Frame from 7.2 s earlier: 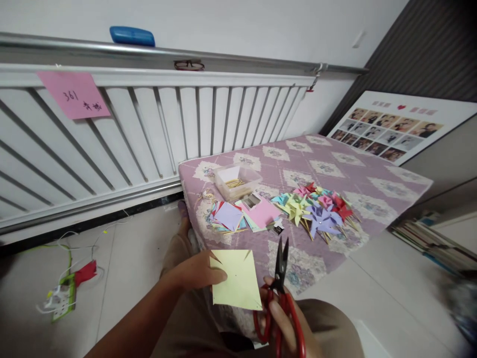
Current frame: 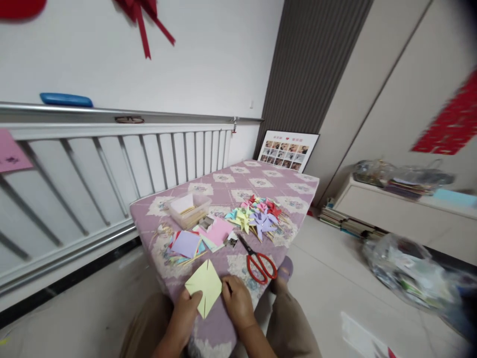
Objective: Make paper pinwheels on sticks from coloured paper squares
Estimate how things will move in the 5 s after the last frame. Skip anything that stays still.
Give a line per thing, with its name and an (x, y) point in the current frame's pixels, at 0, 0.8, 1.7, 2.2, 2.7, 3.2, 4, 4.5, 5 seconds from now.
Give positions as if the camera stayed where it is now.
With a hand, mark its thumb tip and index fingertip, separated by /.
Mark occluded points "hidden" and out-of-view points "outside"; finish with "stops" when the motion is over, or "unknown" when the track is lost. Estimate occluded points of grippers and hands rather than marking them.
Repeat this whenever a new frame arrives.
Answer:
yellow paper square: (204, 286) (200, 289) (205, 323) (211, 303) (212, 308) (209, 320) (204, 326) (204, 337) (207, 337)
left hand: (206, 289)/(205, 286) (199, 292)/(198, 285) (198, 326)/(206, 312) (203, 320)/(208, 312) (192, 306)/(203, 295) unknown
right hand: (227, 283)/(221, 285) (228, 286)/(227, 282) (212, 319)/(211, 319) (219, 305)/(217, 298) (220, 307)/(217, 298) (218, 315)/(216, 316) (223, 326)/(228, 329) (218, 354)/(210, 345) outside/(211, 352)

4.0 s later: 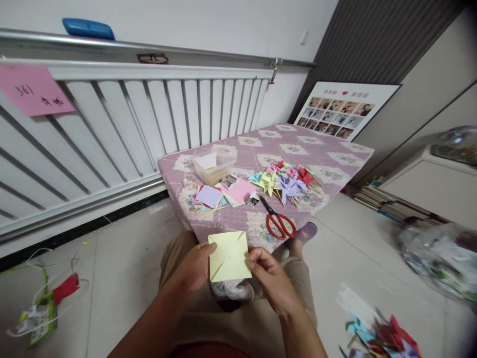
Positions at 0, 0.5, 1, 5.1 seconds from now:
right hand: (247, 259)/(251, 262) (240, 276)/(234, 269) (238, 279)/(234, 274) (226, 263)/(226, 263)

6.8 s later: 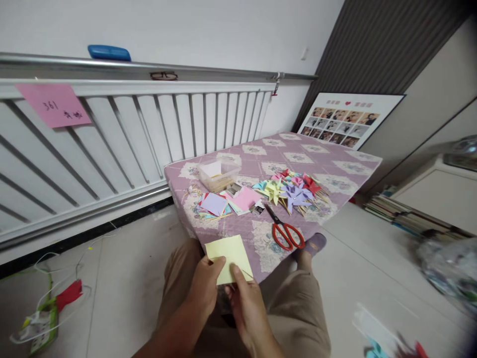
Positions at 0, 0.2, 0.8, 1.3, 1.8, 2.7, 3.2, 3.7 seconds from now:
yellow paper square: (229, 260) (223, 260) (227, 271) (230, 268) (231, 267) (233, 266) (236, 274) (235, 273)
left hand: (228, 258)/(228, 254) (222, 256)/(225, 251) (226, 266)/(231, 266) (229, 268)/(231, 270) (231, 267)/(234, 268) (231, 267)/(235, 265) (230, 274)/(234, 271) (228, 274)/(231, 277)
right hand: (234, 264)/(230, 260) (247, 262)/(246, 258) (236, 290)/(229, 284) (234, 281)/(236, 289) (234, 276)/(240, 285) (236, 274)/(241, 275) (235, 273)/(233, 271) (231, 274)/(231, 276)

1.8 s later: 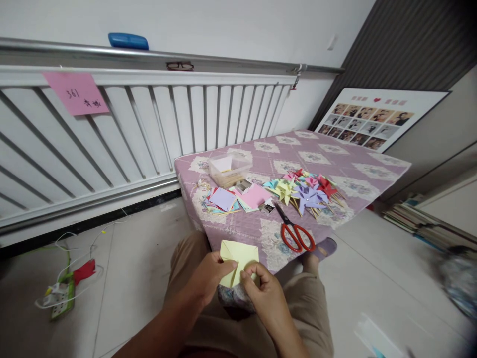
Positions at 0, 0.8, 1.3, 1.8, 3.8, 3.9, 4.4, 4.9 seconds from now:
yellow paper square: (239, 263) (240, 262) (243, 269) (243, 268) (233, 267) (234, 269) stops
left hand: (239, 263)/(242, 264) (239, 263)/(242, 261) (237, 269)/(241, 266) (235, 269)/(238, 272) (231, 262)/(233, 263) (232, 265)/(234, 268) (234, 270)/(236, 273) unknown
right hand: (242, 271)/(247, 281) (243, 269)/(249, 271) (243, 268)/(240, 266) (239, 269)/(238, 272) (250, 276)/(248, 276) (249, 283)/(244, 279) (245, 288)/(239, 285) (242, 280)/(241, 290)

